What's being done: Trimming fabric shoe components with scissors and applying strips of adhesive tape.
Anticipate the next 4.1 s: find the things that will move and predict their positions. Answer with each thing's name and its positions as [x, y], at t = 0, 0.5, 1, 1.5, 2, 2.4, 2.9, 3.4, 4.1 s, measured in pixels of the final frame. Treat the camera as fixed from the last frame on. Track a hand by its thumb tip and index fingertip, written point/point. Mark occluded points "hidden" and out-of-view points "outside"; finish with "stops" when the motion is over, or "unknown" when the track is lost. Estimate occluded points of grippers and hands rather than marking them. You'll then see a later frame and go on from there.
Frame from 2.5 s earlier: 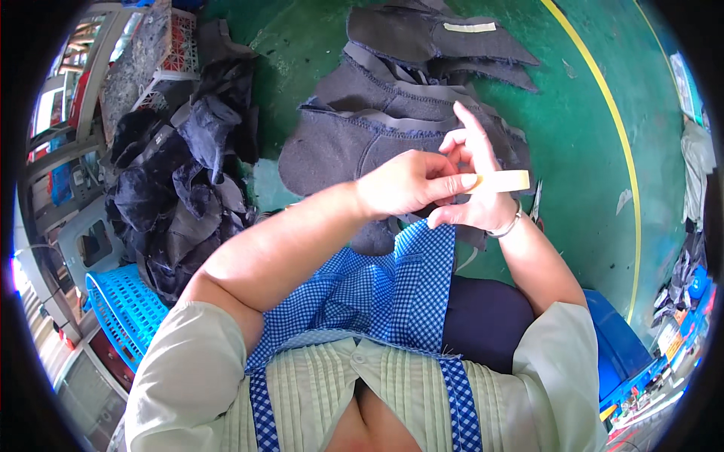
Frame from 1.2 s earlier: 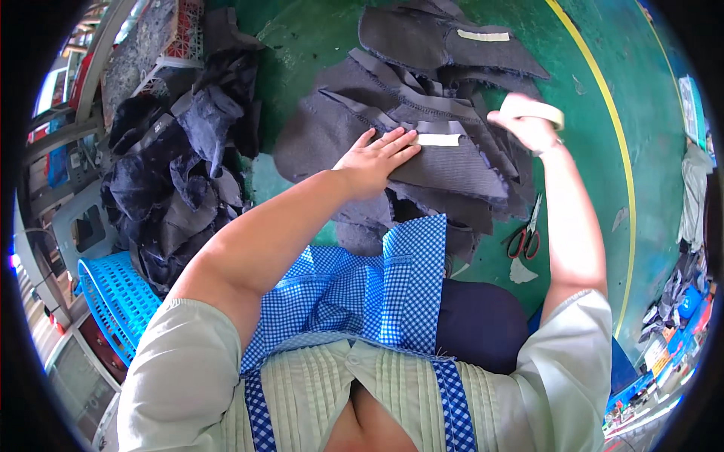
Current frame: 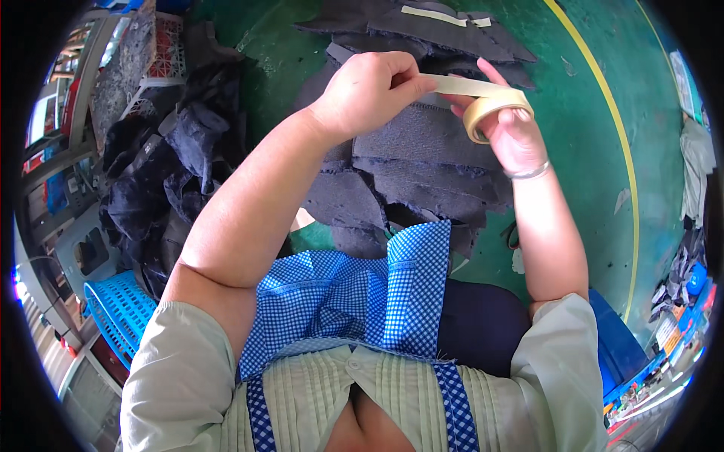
roll of cream adhesive tape: [498, 115] [475, 134] [527, 129] [550, 106] [492, 185] [495, 186] [521, 147] [485, 155] [502, 128]
dark grey fabric shoe upper: [396, 133] [379, 139] [378, 139] [387, 23] [393, 70] stops
dark grey fabric shoe upper: hidden hidden hidden [379, 146] [388, 139] [383, 178] [383, 178] [386, 175] [377, 176]
left hand: [428, 87]/[411, 92] [402, 119]/[383, 95] [394, 170]/[405, 129] [279, 32]/outside [340, 156]/[365, 128] [397, 193]/[388, 180] [436, 173]/[426, 182] [384, 164]/[366, 167] [381, 199]/[392, 175]
right hand: [503, 110]/[480, 62] [435, 135]/[448, 134] [490, 140]/[503, 132] [499, 55]/[510, 45] [453, 163]/[453, 157] [435, 224]/[457, 132] [485, 132]/[506, 86] [441, 156]/[454, 155] [460, 171]/[473, 145]

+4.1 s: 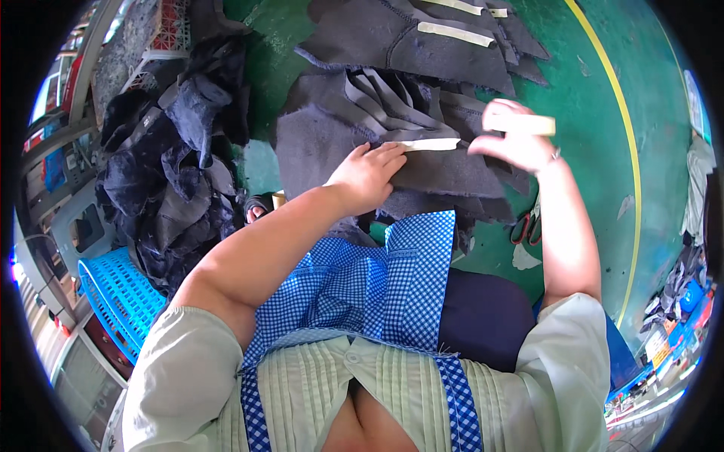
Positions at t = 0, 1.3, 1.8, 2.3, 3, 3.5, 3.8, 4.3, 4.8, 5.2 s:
roll of cream adhesive tape: [523, 123] [505, 131] [468, 159] [474, 157] [517, 163] [503, 153] [496, 146] [533, 147] [497, 191] [482, 172]
dark grey fabric shoe upper: [390, 158] [419, 35] [419, 35] [419, 35] hidden hidden hidden hidden hidden hidden
dark grey fabric shoe upper: hidden [396, 163] [382, 152] [382, 149] [425, 34] stops
dark grey fabric shoe upper: hidden hidden hidden hidden [362, 138] [362, 138] [362, 138] [362, 138] [388, 160] [385, 155]
left hand: [392, 183]/[405, 159] [419, 103]/[407, 110] [389, 145]/[380, 124] [371, 162]/[395, 136] [375, 203]/[411, 174] [447, 209]/[454, 140] [449, 155]/[448, 137] [435, 151]/[434, 154] [388, 154]/[381, 149] [393, 194]/[411, 163]
right hand: [476, 162]/[492, 137] [484, 130]/[495, 78] [432, 153]/[440, 152] [427, 164]/[444, 141] [452, 159]/[484, 119] [444, 194]/[489, 89] [447, 202]/[476, 76] [514, 115]/[529, 78] [457, 175]/[468, 176] [444, 164]/[455, 167]

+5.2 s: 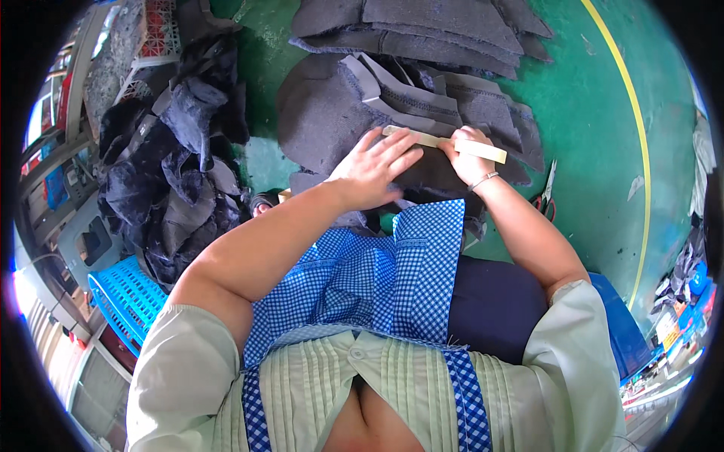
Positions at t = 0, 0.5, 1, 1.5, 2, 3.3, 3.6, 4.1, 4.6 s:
roll of cream adhesive tape: [481, 150] [454, 167] [525, 167] [527, 118] [525, 188] [497, 143] [474, 137] [488, 113] [522, 66]
dark grey fabric shoe upper: [379, 141] [372, 136] [376, 106] [368, 18] [368, 18] [368, 18] [368, 18] [368, 18] hidden
dark grey fabric shoe upper: hidden hidden hidden [397, 121] [392, 140] [393, 155] [391, 152] [387, 149] [362, 18]
left hand: [391, 180]/[406, 147] [374, 194]/[400, 142] [316, 142]/[340, 87] [363, 94]/[376, 54] [356, 173]/[384, 140] [388, 141]/[372, 142] [388, 144]/[374, 135] [383, 172]/[398, 143] [314, 29]/outside
right hand: [441, 145]/[453, 147] [421, 183]/[428, 152] [466, 131]/[467, 121] [462, 108]/[488, 66] [488, 178]/[491, 149] [451, 140]/[461, 138] [438, 136]/[449, 136] [444, 144]/[458, 126] [445, 43]/[472, 22]

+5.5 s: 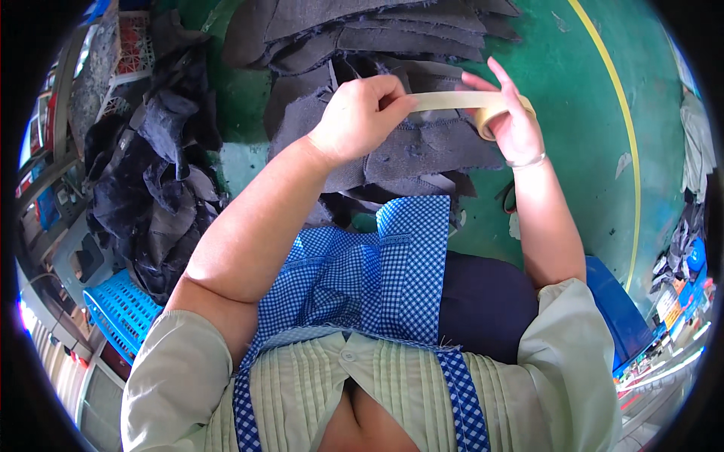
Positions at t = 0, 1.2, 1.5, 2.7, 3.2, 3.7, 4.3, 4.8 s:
roll of cream adhesive tape: [505, 118] [508, 133] [466, 44] [490, 113] [474, 144] [501, 119] [473, 133] [510, 115]
dark grey fabric shoe upper: [390, 145] [376, 70] [305, 14] [337, 12] stops
dark grey fabric shoe upper: hidden hidden hidden [353, 160] [336, 154] [336, 154] [367, 140] [366, 142]
left hand: [413, 106]/[399, 113] [331, 110]/[365, 84] [297, 66]/[311, 37] [301, 111]/[316, 78] [426, 138]/[416, 159] [396, 119]/[382, 128] [383, 140]/[376, 120] [379, 172]/[400, 137]
right hand: [498, 96]/[488, 67] [454, 105]/[450, 92] [401, 40]/[420, 18] [442, 157]/[455, 143] [417, 195]/[439, 78] [482, 111]/[485, 59] [432, 131]/[443, 133] [476, 139]/[492, 133]

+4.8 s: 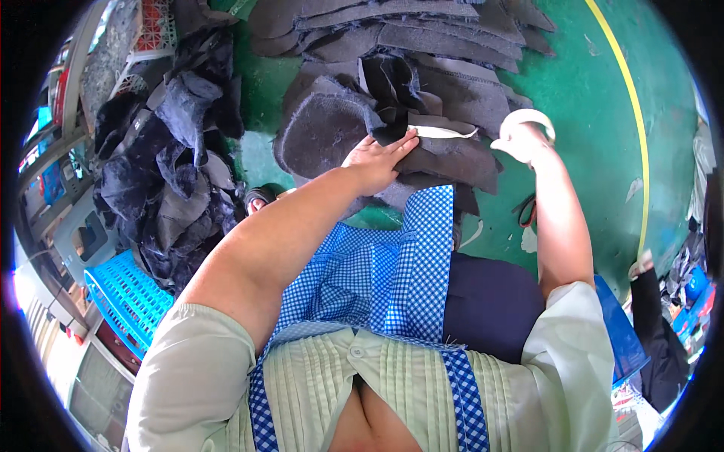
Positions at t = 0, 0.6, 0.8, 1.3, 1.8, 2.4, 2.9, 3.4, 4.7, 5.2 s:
roll of cream adhesive tape: [527, 128] [570, 152] [540, 37] [472, 134] [500, 112] [469, 130] [485, 104] [536, 27] [536, 161] [471, 183]
dark grey fabric shoe upper: [385, 141] [409, 59] outside [358, 15] [358, 15] [358, 15] [358, 15] hidden hidden hidden
dark grey fabric shoe upper: hidden [382, 174] [382, 174] [382, 174] [382, 174] [394, 171] [389, 164] outside [390, 24] [390, 24]
dark grey fabric shoe upper: hidden hidden hidden hidden hidden hidden hidden [341, 159] [341, 159] [379, 161]
left hand: [395, 172]/[419, 139] [273, 101]/[311, 46] [264, 20]/outside [439, 146]/[436, 168] [408, 123]/[395, 140] [392, 159]/[378, 148] [383, 176]/[396, 147] outside [443, 154]/[431, 152] [394, 148]/[374, 147]
right hand: [492, 148]/[508, 143] [525, 77]/[523, 71] [481, 8]/outside [414, 197]/[428, 72] [480, 114]/[488, 46] [434, 141]/[446, 134] [451, 149]/[465, 129] [473, 13]/outside [487, 161]/[524, 102] [438, 170]/[448, 172]

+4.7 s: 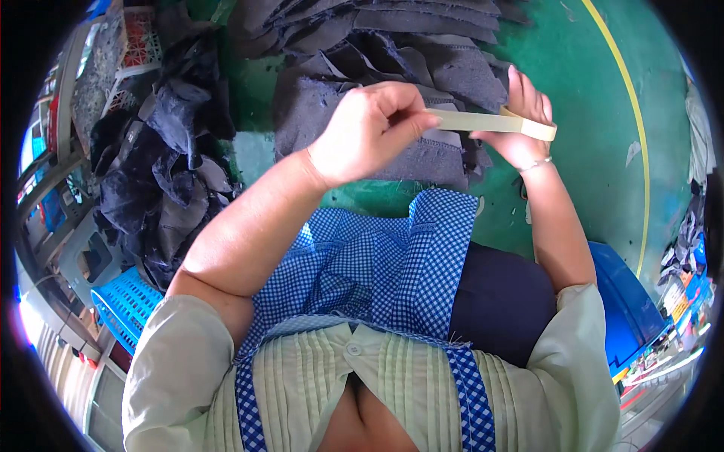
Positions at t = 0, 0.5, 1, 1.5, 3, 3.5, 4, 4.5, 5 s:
roll of cream adhesive tape: [528, 125] [467, 159] [475, 117] [511, 11] [454, 165] [456, 142] [465, 133] [476, 120] [461, 127]
dark grey fabric shoe upper: [379, 141] [370, 145] [360, 142] outside hidden hidden hidden hidden hidden
dark grey fabric shoe upper: hidden hidden hidden [331, 153] [359, 159] [353, 166] [355, 183] stops
dark grey fabric shoe upper: hidden hidden hidden [387, 127] [387, 127] [387, 127] [387, 127] [387, 127] [380, 145]
left hand: [429, 122]/[417, 122] [385, 132]/[365, 134] [356, 162]/[382, 142] [244, 29]/outside [380, 145]/[361, 155] [374, 190]/[395, 164] [413, 146]/[409, 160] [384, 133]/[380, 143] [375, 136]/[367, 133]
right hand: [479, 132]/[507, 68] [432, 149]/[443, 151] [440, 149]/[453, 141] outside [426, 157]/[435, 159] [436, 162]/[444, 158] [420, 183]/[420, 91] [454, 118]/[456, 80] [425, 126]/[436, 123]

